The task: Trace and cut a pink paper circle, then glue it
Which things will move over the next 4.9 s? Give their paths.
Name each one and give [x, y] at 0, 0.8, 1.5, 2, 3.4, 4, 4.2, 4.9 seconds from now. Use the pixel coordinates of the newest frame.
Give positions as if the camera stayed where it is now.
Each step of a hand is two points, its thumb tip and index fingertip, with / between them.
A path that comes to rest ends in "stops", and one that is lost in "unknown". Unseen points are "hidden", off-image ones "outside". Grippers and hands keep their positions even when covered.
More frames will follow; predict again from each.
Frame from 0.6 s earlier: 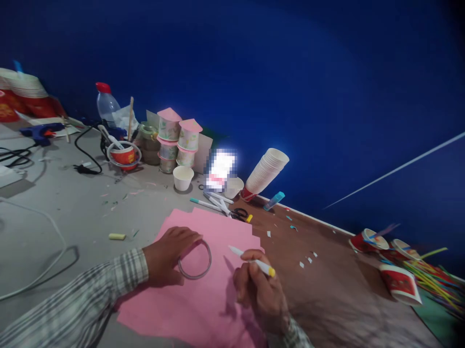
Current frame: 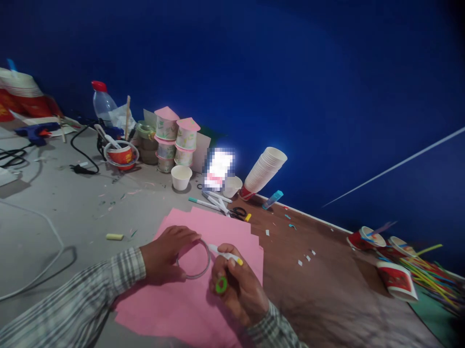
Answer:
white marker with yellow end: [226, 254] [258, 207] [240, 181] [221, 146] [248, 249] [232, 274] [220, 278] [207, 268]
metal ring: [193, 258] [192, 259] [193, 259] [191, 259] [193, 259] [194, 262] [193, 266] [193, 270]
left hand: [183, 278]/[201, 238] [184, 278]/[201, 237] [189, 279]/[202, 237] [189, 278]/[203, 237] [184, 282]/[200, 237] [176, 278]/[199, 239] [171, 276]/[198, 241] [175, 282]/[201, 241]
right hand: [229, 261]/[224, 251] [239, 216]/[239, 206] [232, 195]/[225, 185] [204, 156]/[203, 147] [261, 249]/[248, 243] [223, 274]/[218, 265] [207, 289]/[214, 261] [194, 286]/[201, 252]

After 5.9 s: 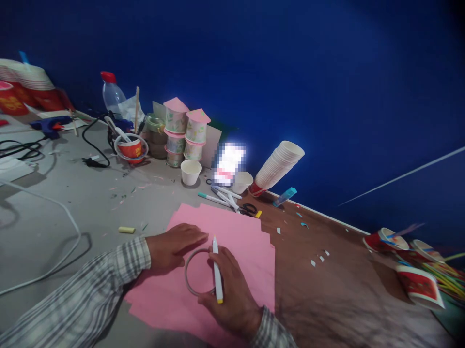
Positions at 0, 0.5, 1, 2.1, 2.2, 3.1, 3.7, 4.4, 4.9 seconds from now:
left hand: [183, 263]/[207, 236] [183, 257]/[205, 234] [186, 249]/[206, 235] [191, 244]/[207, 236] [191, 243]/[208, 236] [186, 215]/[186, 213] [190, 214]/[191, 216] [193, 235]/[194, 240] [193, 235]/[193, 240]

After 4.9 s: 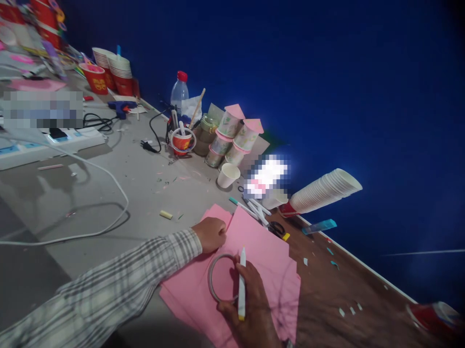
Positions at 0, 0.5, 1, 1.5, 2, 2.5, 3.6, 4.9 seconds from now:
white marker with yellow end: [242, 284] [240, 282] [240, 282] [240, 282] [241, 281] [240, 282] [269, 278] [217, 237]
left hand: [222, 236]/[222, 241] [222, 237]/[222, 241] [233, 255]/[241, 245] [213, 296]/[241, 264] [218, 309]/[236, 276] [228, 331]/[244, 276] [232, 302]/[245, 283] [238, 304]/[241, 283]
right hand: [220, 304]/[237, 267] [218, 303]/[235, 266] [218, 302]/[236, 266] [217, 303]/[237, 266] [220, 297]/[238, 266] [230, 292]/[237, 263] [252, 308]/[267, 256] [210, 233]/[213, 247]

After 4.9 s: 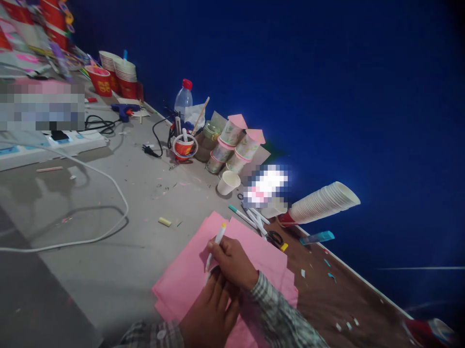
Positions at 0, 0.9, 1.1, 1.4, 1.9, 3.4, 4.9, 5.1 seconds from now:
white marker with yellow end: [216, 246] [221, 243] [237, 247] [254, 259] [259, 268] outside [203, 347] [201, 340]
left hand: [234, 318]/[238, 295] [235, 313]/[238, 295] [234, 309]/[241, 292] [233, 311]/[242, 291] outside/[239, 287] unknown
right hand: [209, 243]/[211, 257] [215, 242]/[214, 251] [233, 243]/[230, 250] [247, 256]/[243, 264] [253, 265]/[247, 272] outside/[240, 345] [199, 339]/[196, 326] [193, 339]/[194, 314]

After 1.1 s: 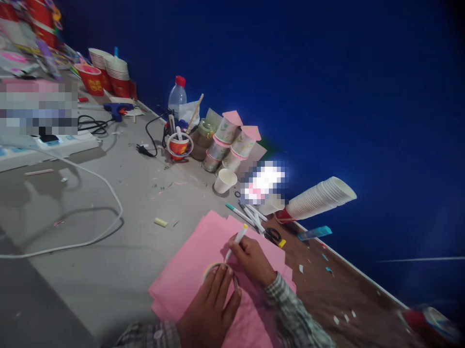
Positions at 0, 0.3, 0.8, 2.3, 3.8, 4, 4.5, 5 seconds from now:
white marker with yellow end: [235, 246] [251, 257] [256, 266] outside [201, 346] [199, 340] [193, 336] [188, 330]
left hand: [232, 307]/[239, 290] [231, 309]/[240, 289] outside/[237, 285] unknown
right hand: [230, 242]/[227, 249] [244, 254]/[241, 262] [251, 263]/[245, 270] outside/[238, 342] [197, 338]/[194, 325] [191, 339]/[191, 314] [188, 333]/[190, 307] [188, 321]/[189, 311]

